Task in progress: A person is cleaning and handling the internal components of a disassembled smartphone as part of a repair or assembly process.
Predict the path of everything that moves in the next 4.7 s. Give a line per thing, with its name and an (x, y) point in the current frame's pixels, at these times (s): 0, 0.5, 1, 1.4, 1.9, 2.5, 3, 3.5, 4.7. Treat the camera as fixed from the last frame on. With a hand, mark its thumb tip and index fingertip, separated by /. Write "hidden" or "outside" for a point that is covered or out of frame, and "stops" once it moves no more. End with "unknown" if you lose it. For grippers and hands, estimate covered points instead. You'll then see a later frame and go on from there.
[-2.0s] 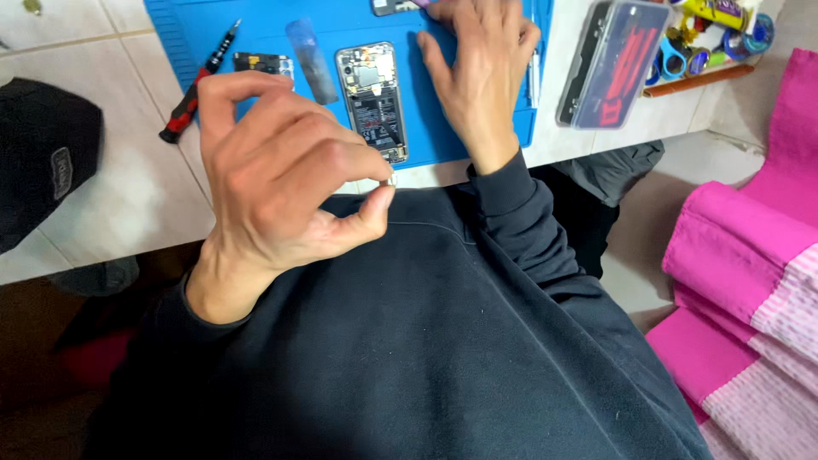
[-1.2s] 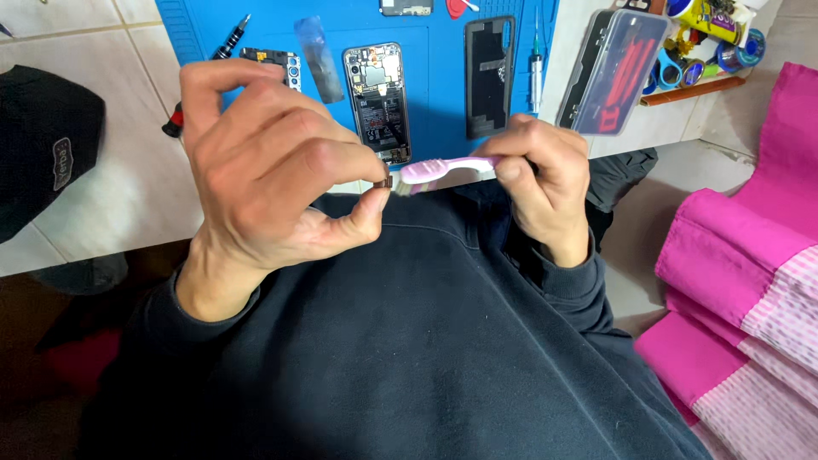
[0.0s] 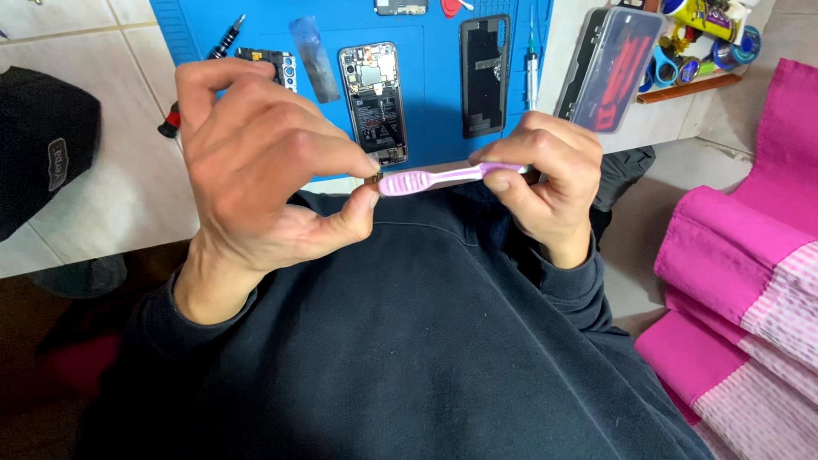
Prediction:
pink and white toothbrush: (455, 174) (454, 169) (457, 159) (457, 170) (459, 162) (455, 171) (451, 156) (443, 167) (455, 163)

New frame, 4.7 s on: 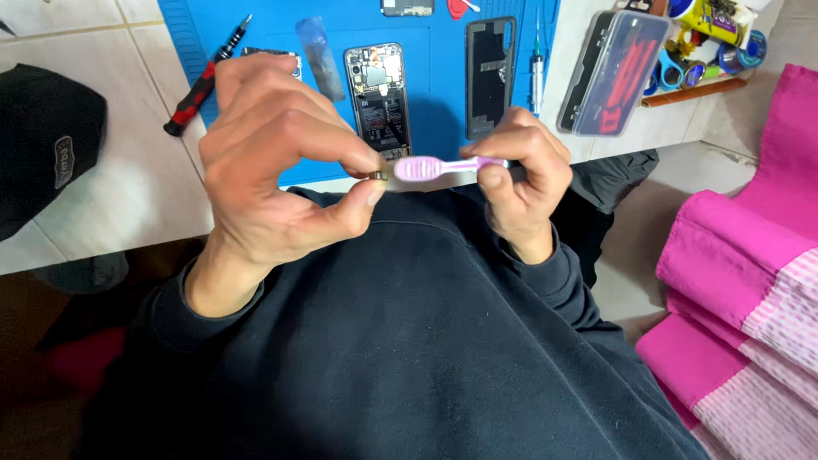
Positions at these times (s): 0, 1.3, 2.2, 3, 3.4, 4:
pink and white toothbrush: (459, 165) (447, 167) (442, 162) (456, 71) (451, 59) (451, 59)
small phone camera module: (377, 175) (372, 174) hidden (363, 156) (369, 157) (372, 153)
left hand: (382, 158)/(365, 161) (385, 154)/(370, 158) (381, 146)/(366, 149) (360, 125)/(350, 142) (378, 136)/(361, 145) (367, 156)/(357, 152)
right hand: (485, 167)/(469, 153) (482, 167)/(468, 152) (478, 160)/(468, 146) (467, 92)/(473, 95) (453, 91)/(461, 78) (375, 152)/(374, 145)

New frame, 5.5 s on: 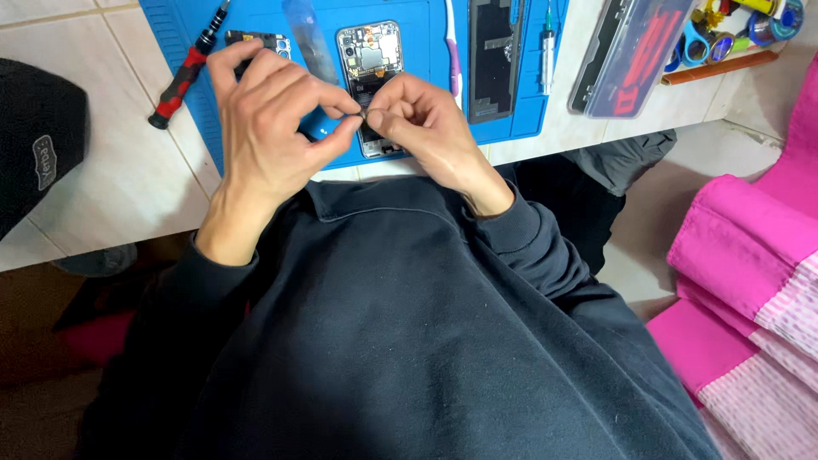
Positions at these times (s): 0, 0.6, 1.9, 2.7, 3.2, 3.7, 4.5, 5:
small phone camera module: (363, 114) (354, 68) (345, 65) (351, 61) stops
left hand: (355, 100)/(348, 113) (344, 48)/(342, 68) (338, 51)/(339, 63) stops
right hand: (375, 114)/(377, 120) (422, 101)/(416, 99) (385, 76)/(392, 52) (369, 56)/(384, 27) (369, 59)/(383, 29) (367, 62)/(381, 27) (367, 57)/(384, 42) (375, 58)/(384, 35)

